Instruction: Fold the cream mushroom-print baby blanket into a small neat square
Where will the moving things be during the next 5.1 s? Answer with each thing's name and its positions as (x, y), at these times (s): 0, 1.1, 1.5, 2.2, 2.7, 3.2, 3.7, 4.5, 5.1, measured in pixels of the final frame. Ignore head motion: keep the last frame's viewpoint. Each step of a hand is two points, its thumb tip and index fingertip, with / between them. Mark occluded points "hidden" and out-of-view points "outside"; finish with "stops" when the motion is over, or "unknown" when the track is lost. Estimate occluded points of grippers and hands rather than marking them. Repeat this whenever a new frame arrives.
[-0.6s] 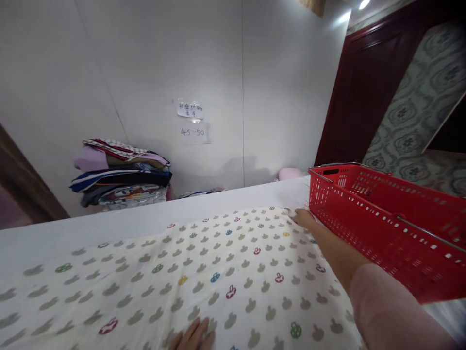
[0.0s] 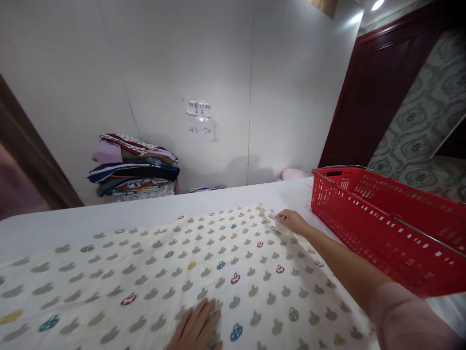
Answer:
cream mushroom-print baby blanket: (182, 272) (182, 274) (183, 272) (182, 276) (155, 325) (160, 310) (176, 301) (169, 324) (185, 325)
left hand: (216, 339)/(220, 315) (217, 342)/(222, 316) (216, 342)/(222, 316) (214, 342)/(223, 314) outside outside outside outside outside
right hand: (279, 220)/(277, 219) (296, 200)/(293, 197) (301, 209)/(298, 205) (313, 247)/(310, 241) unknown

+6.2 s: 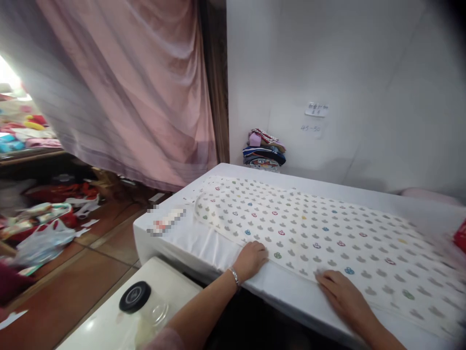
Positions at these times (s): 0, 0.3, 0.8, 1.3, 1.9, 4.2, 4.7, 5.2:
cream mushroom-print baby blanket: (299, 222) (299, 219) (291, 220) (286, 222) (285, 212) (282, 216) (285, 201) (290, 202)
left hand: (268, 261)/(267, 259) (261, 256)/(260, 258) (256, 220)/(257, 221) (266, 185)/(269, 183) (263, 174)/(263, 174) unknown
right hand: (322, 286)/(315, 281) (314, 280)/(309, 281) (323, 249)/(322, 259) (335, 201)/(332, 197) (331, 187)/(330, 186) (408, 224)/(414, 222) (464, 282)/outside outside

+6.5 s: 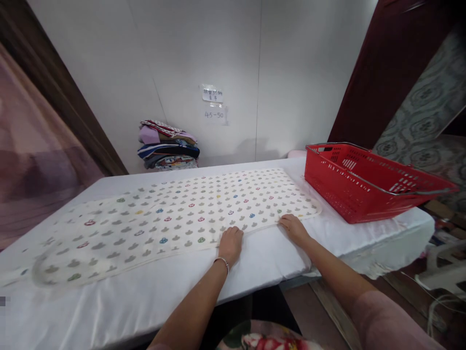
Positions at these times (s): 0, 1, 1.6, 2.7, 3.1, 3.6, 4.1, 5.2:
right hand: (282, 223)/(278, 224) (267, 225)/(264, 227) (270, 225)/(267, 226) (312, 208)/(313, 205) (314, 212)/(316, 209) (316, 208)/(318, 205) (297, 215)/(292, 212) (303, 219)/(300, 221)

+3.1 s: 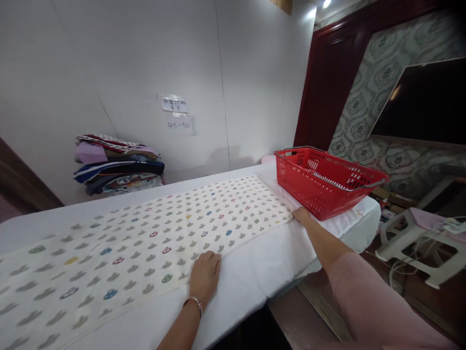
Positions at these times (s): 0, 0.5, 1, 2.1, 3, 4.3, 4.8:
cream mushroom-print baby blanket: (164, 230) (165, 230) (169, 233) (167, 232) (172, 235) (173, 239) (168, 241)
left hand: (219, 259)/(221, 258) (219, 260)/(221, 259) (219, 261)/(222, 262) (220, 261)/(222, 259) (220, 262)/(221, 260) (206, 276)/(209, 276) (161, 300)/(168, 295)
right hand: (290, 216)/(292, 212) (291, 212)/(293, 209) (275, 223)/(270, 220) (282, 226)/(279, 229) (265, 233)/(264, 235) (240, 256)/(235, 255) (192, 286)/(191, 286)

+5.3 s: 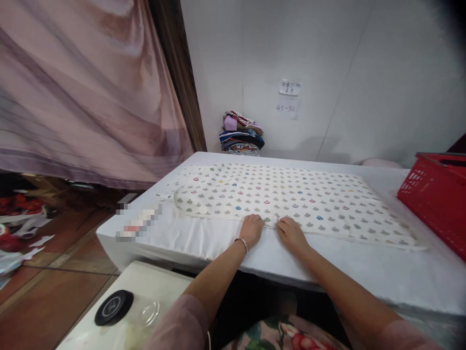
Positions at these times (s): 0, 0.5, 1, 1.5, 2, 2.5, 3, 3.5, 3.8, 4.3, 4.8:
left hand: (262, 224)/(264, 226) (241, 220)/(244, 221) (235, 221)/(238, 224) (230, 221)/(232, 223) (221, 221)/(221, 223) (216, 221)/(216, 223) (215, 223)/(215, 223) (213, 223)/(211, 223) (175, 208)/(173, 206) (175, 203)/(177, 208) (171, 200)/(175, 206)
right hand: (278, 227)/(275, 227) (269, 226)/(266, 227) (267, 226)/(265, 228) (249, 223)/(246, 223) (241, 222)/(240, 225) (235, 222)/(233, 227) (229, 225)/(227, 229) (228, 225)/(224, 228) stops

